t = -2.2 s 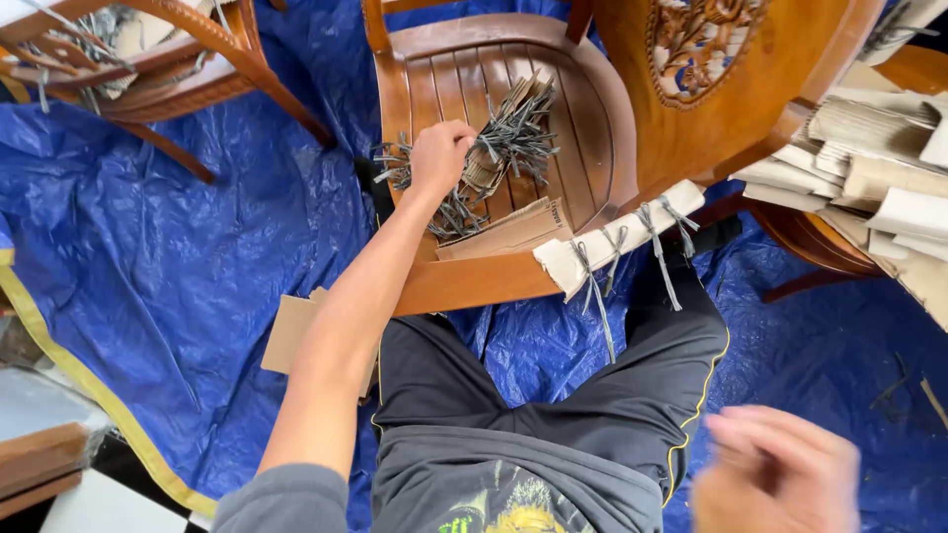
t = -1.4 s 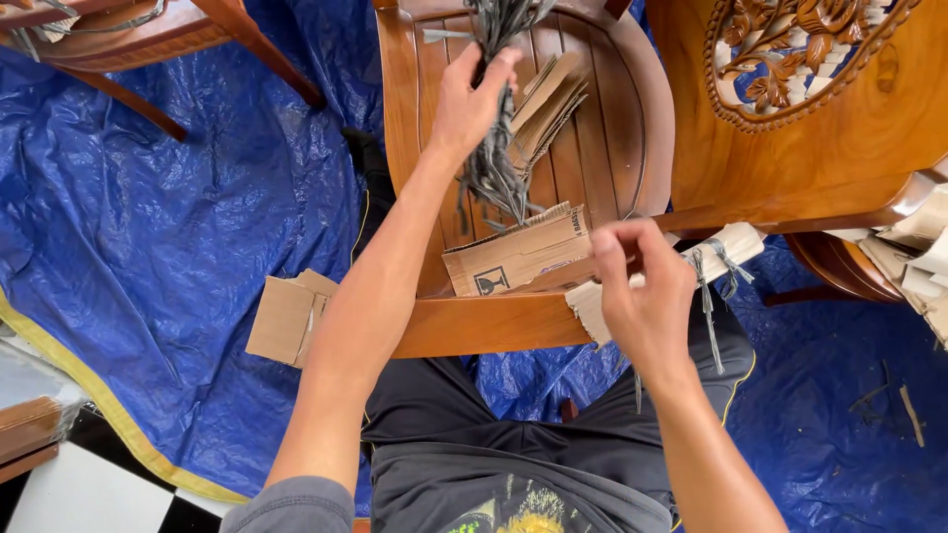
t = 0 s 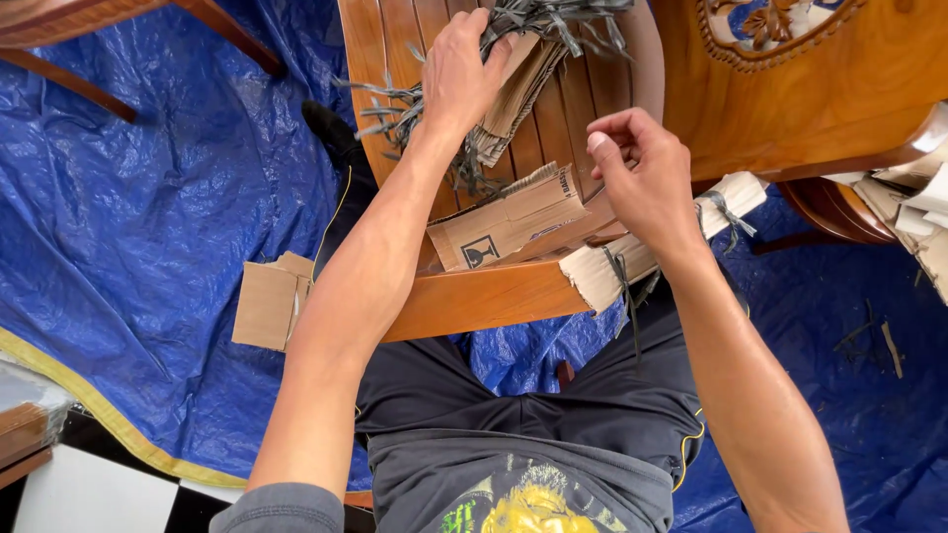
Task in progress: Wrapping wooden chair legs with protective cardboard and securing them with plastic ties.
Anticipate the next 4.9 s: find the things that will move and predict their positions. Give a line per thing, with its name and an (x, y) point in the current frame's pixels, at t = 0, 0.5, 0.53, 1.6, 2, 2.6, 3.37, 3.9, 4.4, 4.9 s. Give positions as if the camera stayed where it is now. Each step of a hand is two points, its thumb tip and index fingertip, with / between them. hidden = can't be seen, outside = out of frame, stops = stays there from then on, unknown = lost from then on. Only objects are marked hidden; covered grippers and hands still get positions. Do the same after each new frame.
bundle of grey plastic ties: (481, 59) (479, 79) stops
large curled corrugated cardboard sheet: (507, 222) (522, 229) (524, 228) (546, 159) (557, 223) (519, 310) (529, 318) (536, 323) (534, 314) (514, 296)
small corrugated cardboard strip: hidden hidden hidden (543, 125) (545, 150) stops
left hand: (512, 37)/(490, 22) (524, 213)/(533, 174) (521, 215)/(530, 179) (517, 151)/(516, 140) (497, 223)/(498, 196) (495, 318)/(475, 261) (522, 326)/(484, 281) (516, 319)/(483, 281) (517, 318)/(482, 272) (520, 335)/(476, 262)
right hand: (599, 132)/(595, 129) (608, 134)/(605, 134) (607, 134)/(605, 134) (628, 120)/(618, 123) (691, 248)/(699, 234) (546, 311)/(567, 250) (534, 320)/(561, 266) (547, 316)/(568, 270) (535, 331)/(563, 268) (529, 311)/(558, 256)

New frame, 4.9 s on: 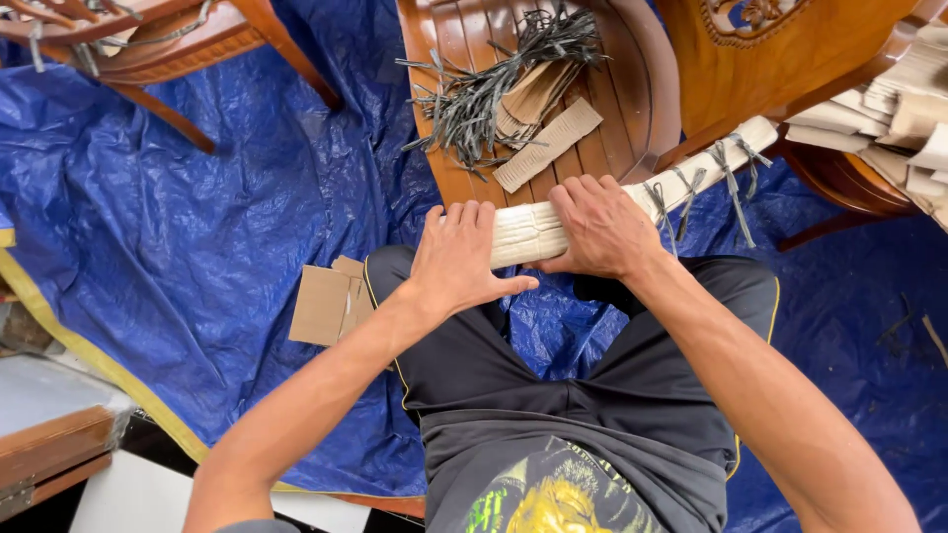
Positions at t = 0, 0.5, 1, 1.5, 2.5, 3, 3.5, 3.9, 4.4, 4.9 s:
bundle of grey plastic ties: (496, 81) (496, 81) (493, 81) outside (641, 19) outside (569, 69) stops
large curled corrugated cardboard sheet: (526, 234) (537, 230) (540, 232) (551, 233) (563, 221) (563, 221) (563, 221) (537, 217) stops
single grey plastic tie: hidden hidden hidden hidden hidden hidden outside (656, 333) (574, 277) (558, 264)
left hand: (535, 282)/(490, 214) (543, 269)/(511, 218) (543, 274)/(512, 219) (557, 266)/(527, 214) (543, 8)/(530, 9) unknown
right hand: (542, 263)/(565, 205) (546, 199)/(537, 163) (516, 64)/(501, 48) outside (714, 23)/(723, 10) (672, 17)/outside (656, 35)/(630, 63) (691, 315)/(671, 314) (582, 238)/(574, 237) (588, 198)/(577, 202)

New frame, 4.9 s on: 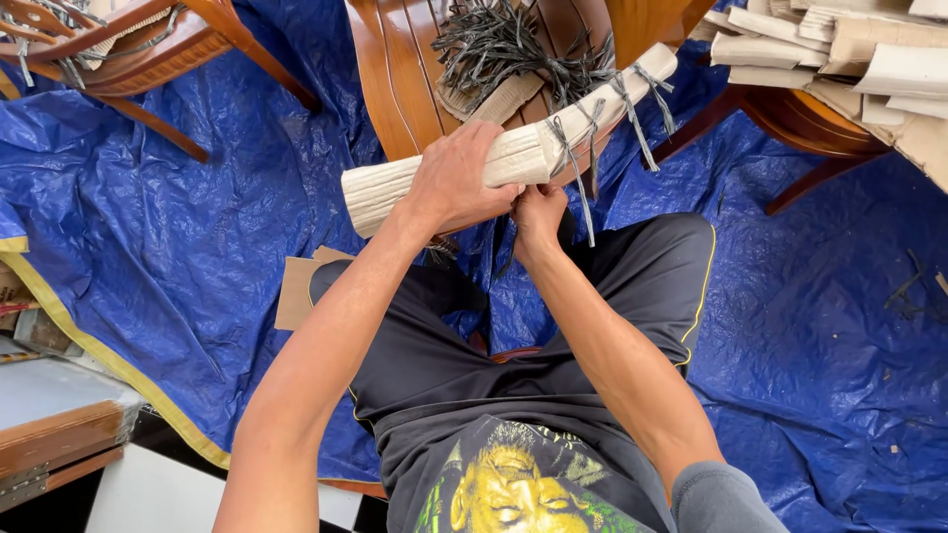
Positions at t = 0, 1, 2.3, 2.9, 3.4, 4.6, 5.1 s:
single grey plastic tie: (507, 237) hidden (523, 207) (543, 191) (542, 154) (541, 166) (549, 191)
left hand: (516, 186)/(499, 135) (511, 125)/(518, 131) (516, 121)/(518, 135) (532, 99)/(525, 98) (526, 141)/(521, 137) (530, 151)/(539, 136) (552, 163)/(533, 173)
right hand: (529, 169)/(519, 175) (526, 170)/(528, 168) (531, 183)/(529, 183) (549, 224)/(544, 201) (545, 169)/(549, 165) (542, 177)/(538, 175) (560, 188)/(558, 177)

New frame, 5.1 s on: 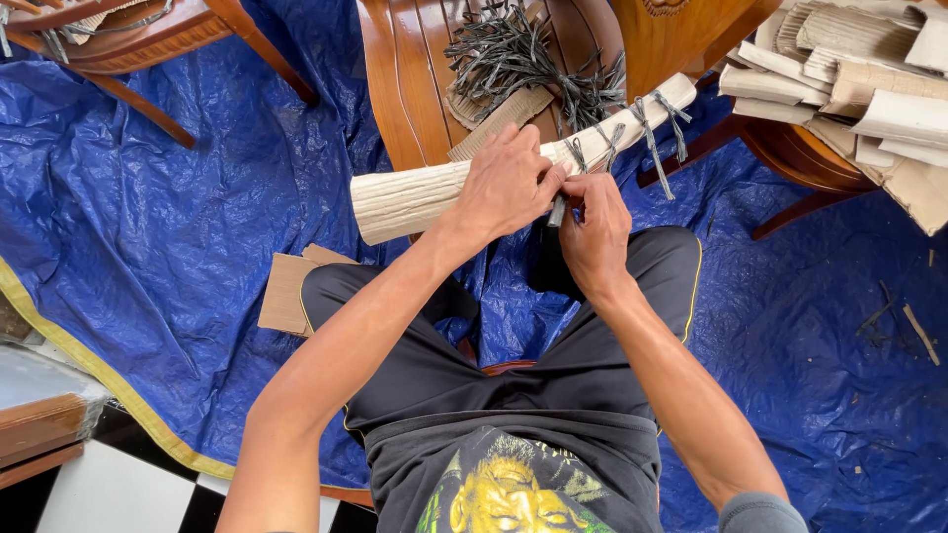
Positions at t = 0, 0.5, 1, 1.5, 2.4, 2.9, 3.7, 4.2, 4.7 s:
single grey plastic tie: (557, 200) (551, 183) (547, 185) (542, 177) (550, 192) (553, 170) (554, 187) (563, 185) (544, 191)
left hand: (562, 172)/(542, 181) (548, 161)/(531, 160) (542, 145)/(535, 152) (549, 207)/(549, 197) (542, 191)/(538, 173) (542, 205)/(536, 197) (553, 196)/(560, 181) (550, 192)/(549, 161) (548, 186)/(554, 186)
right hand: (568, 197)/(567, 186) (559, 215)/(571, 221) (575, 211)/(563, 223) (581, 206)/(566, 212) (560, 205)/(557, 200) (562, 195)/(563, 191) (555, 200)/(551, 194) (552, 189)/(566, 184) (556, 192)/(570, 195)

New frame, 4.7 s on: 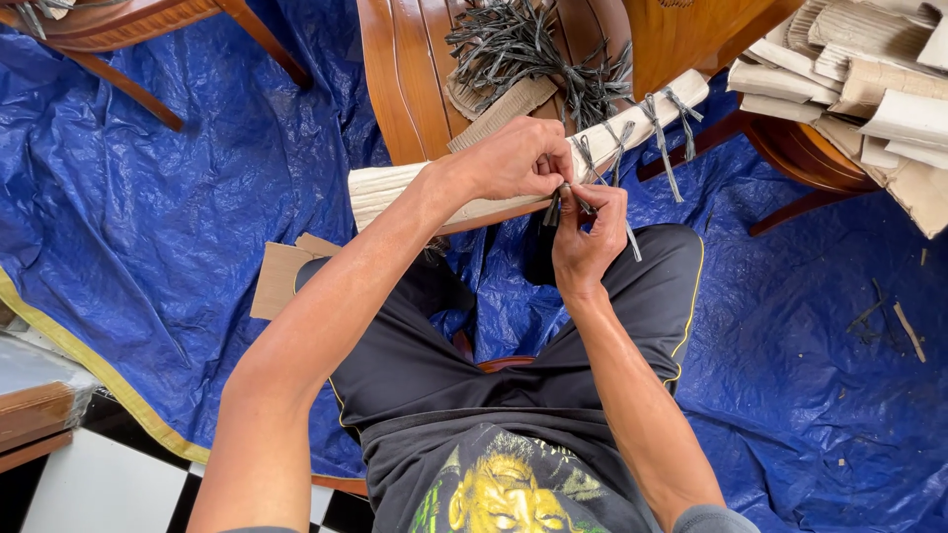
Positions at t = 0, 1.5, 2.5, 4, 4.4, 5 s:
bundle of grey plastic ties: (530, 56) (530, 77) outside (464, 110) stops
large curled corrugated cardboard sheet: (455, 185) (455, 185) (455, 185) (455, 185) (455, 185) (467, 222)
single grey plastic tie: (560, 195) (554, 243) stops
single grey plastic tie: hidden hidden hidden (625, 131) (591, 303) (485, 276)
left hand: (556, 180)/(562, 180) (538, 93)/(557, 67) (499, 19)/outside (623, 143)/(635, 164) (534, 223)/(527, 144) (528, 244)/(507, 180)
right hand: (563, 187)/(578, 191) (503, 297)/(505, 295) outside (698, 117)/(658, 96) (582, 310)/(567, 317) (503, 236)/(498, 237)

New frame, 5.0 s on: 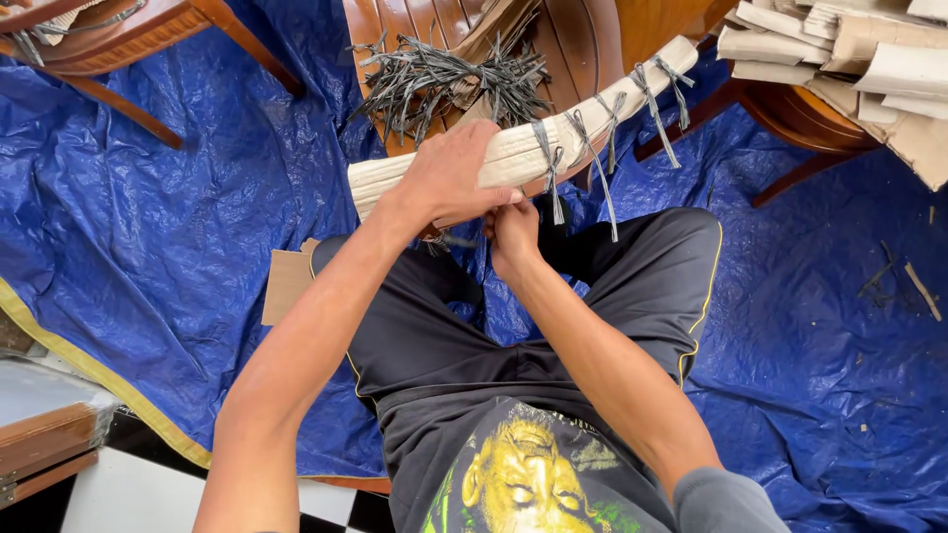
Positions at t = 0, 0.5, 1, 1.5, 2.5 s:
single grey plastic tie: (481, 237) (492, 194) (504, 189) (501, 134) (505, 150)
left hand: (518, 189)/(493, 128) (492, 124)/(479, 137) (496, 150)/(487, 141) (510, 156)/(505, 143) (504, 160)/(507, 149)
right hand: (495, 195)/(490, 197) (500, 172)/(504, 182) (512, 213)/(507, 220) (520, 117)/(522, 114) (510, 136)/(501, 126)

